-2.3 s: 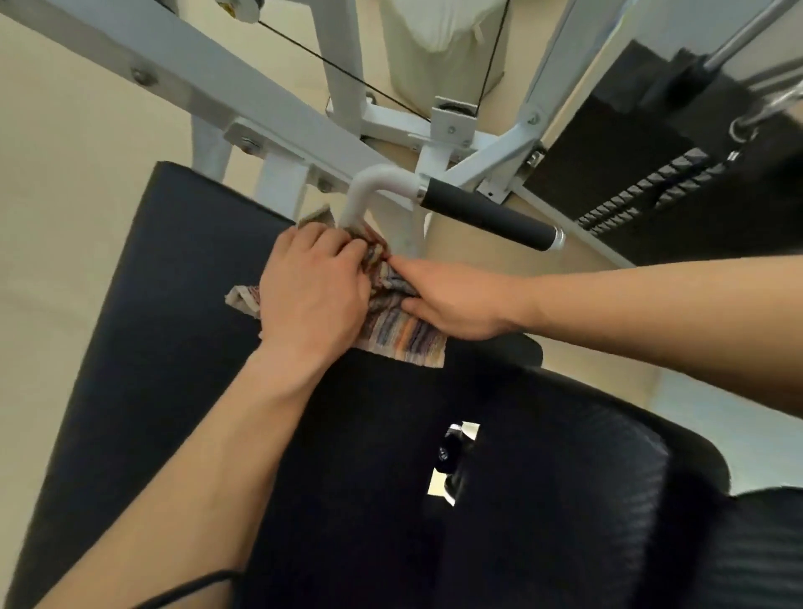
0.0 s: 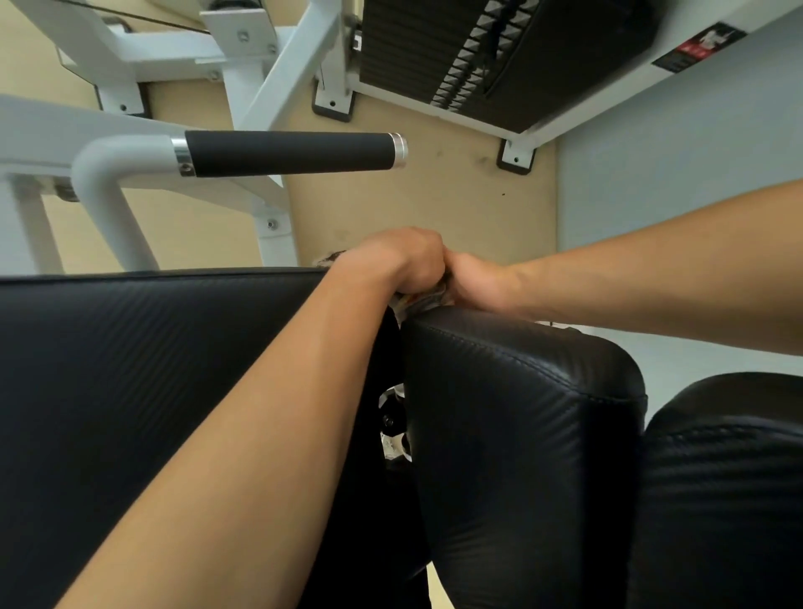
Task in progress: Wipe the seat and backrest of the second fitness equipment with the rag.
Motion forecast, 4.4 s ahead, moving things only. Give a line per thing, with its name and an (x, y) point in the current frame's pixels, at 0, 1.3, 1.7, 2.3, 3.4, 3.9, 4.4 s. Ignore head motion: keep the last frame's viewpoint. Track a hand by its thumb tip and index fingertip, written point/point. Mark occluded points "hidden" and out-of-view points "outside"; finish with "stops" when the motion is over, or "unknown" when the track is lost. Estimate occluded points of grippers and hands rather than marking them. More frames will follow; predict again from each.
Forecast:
striped multicolored rag: (422, 299) (401, 286) (433, 290) (394, 274) (397, 562) outside (418, 580)
left hand: (426, 258)/(428, 265) (385, 272)/(381, 251) (416, 318)/(461, 277) (382, 257)/(381, 229) (408, 602)/(390, 546) outside (377, 591)/(416, 568)

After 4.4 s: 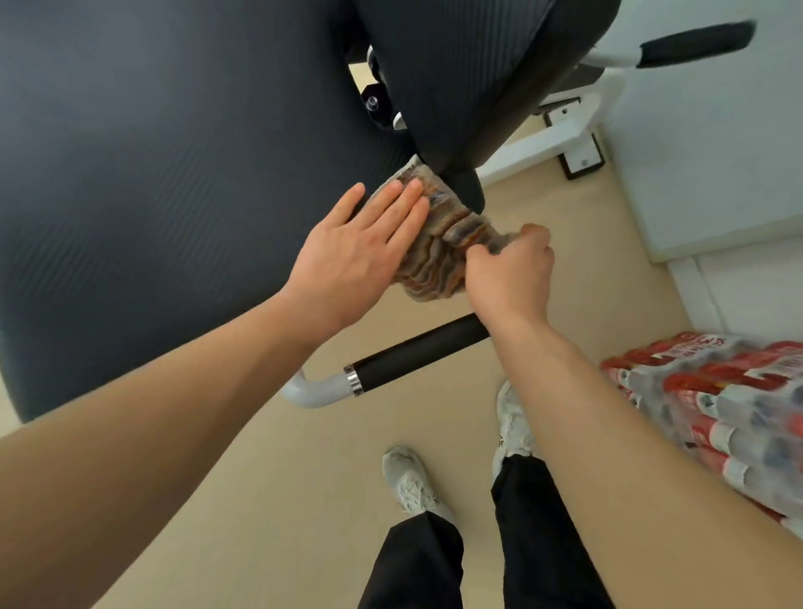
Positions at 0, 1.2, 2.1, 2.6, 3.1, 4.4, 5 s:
striped multicolored rag: (437, 239) (417, 205) (371, 221) (203, 293) (185, 316) (74, 383) (61, 392)
left hand: (396, 265)/(419, 197) (387, 259)/(393, 187) (345, 277)/(337, 203) (176, 356)/(156, 282) (145, 378)/(134, 309) (14, 416)/(51, 351) (18, 421)/(32, 365)
right hand: (486, 249)/(517, 228) (440, 209)/(442, 224) (386, 228)/(401, 235) (238, 279)/(311, 301) (205, 294)/(310, 315) (26, 395)/(132, 335) (46, 371)/(61, 325)

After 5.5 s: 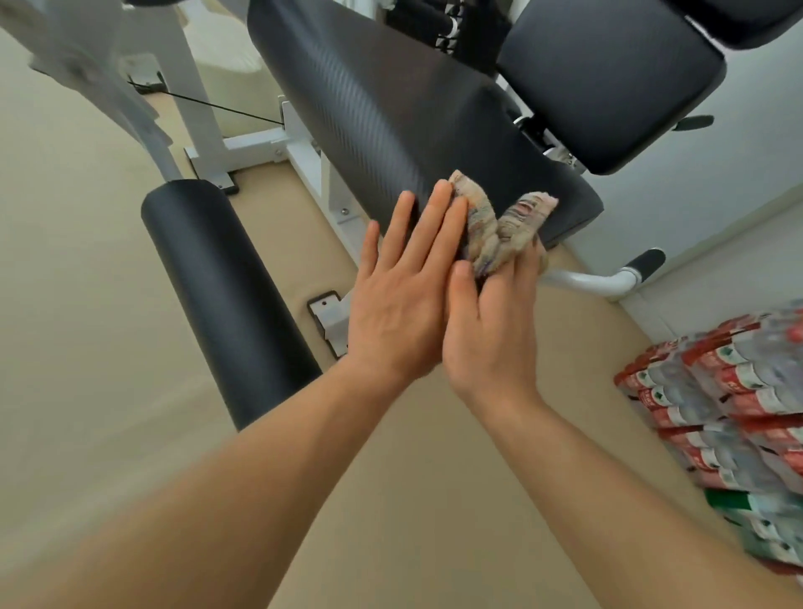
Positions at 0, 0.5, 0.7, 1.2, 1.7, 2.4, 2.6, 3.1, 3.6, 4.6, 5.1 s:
striped multicolored rag: (483, 239) (430, 214) (450, 255) (350, 101) (392, 182) (422, 216) (366, 140) (350, 108) (396, 208) (376, 159) (392, 205)
left hand: (463, 271)/(451, 205) (420, 207)/(379, 166) (377, 157)/(337, 124) (276, 19)/outside (347, 141)/(324, 113) (348, 149)/(327, 118) (302, 100)/(306, 93) (287, 53)/(289, 26) (407, 210)/(357, 187) (341, 138)/(316, 125) (433, 262)/(380, 242)
right hand: (461, 263)/(496, 218) (414, 196)/(418, 137) (381, 140)/(388, 97) (266, 14)/(281, 14) (310, 133)/(305, 89) (321, 148)/(319, 96) (279, 91)/(287, 89) (288, 40)/(281, 41) (385, 181)/(381, 113) (296, 135)/(298, 108) (390, 206)/(395, 130)

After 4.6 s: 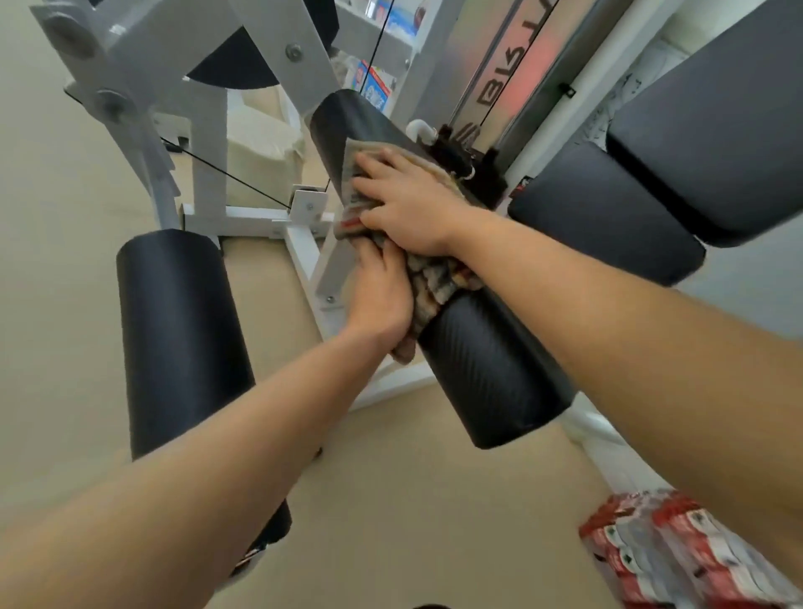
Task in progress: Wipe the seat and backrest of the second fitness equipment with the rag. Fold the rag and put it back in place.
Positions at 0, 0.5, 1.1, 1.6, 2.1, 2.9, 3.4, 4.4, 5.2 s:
striped multicolored rag: (420, 257) (445, 307) outside hidden hidden hidden hidden outside outside
left hand: (393, 230)/(363, 212) (484, 378)/(418, 343) unknown
right hand: (353, 216)/(353, 193) (449, 308)/(460, 235) outside/(330, 591) unknown

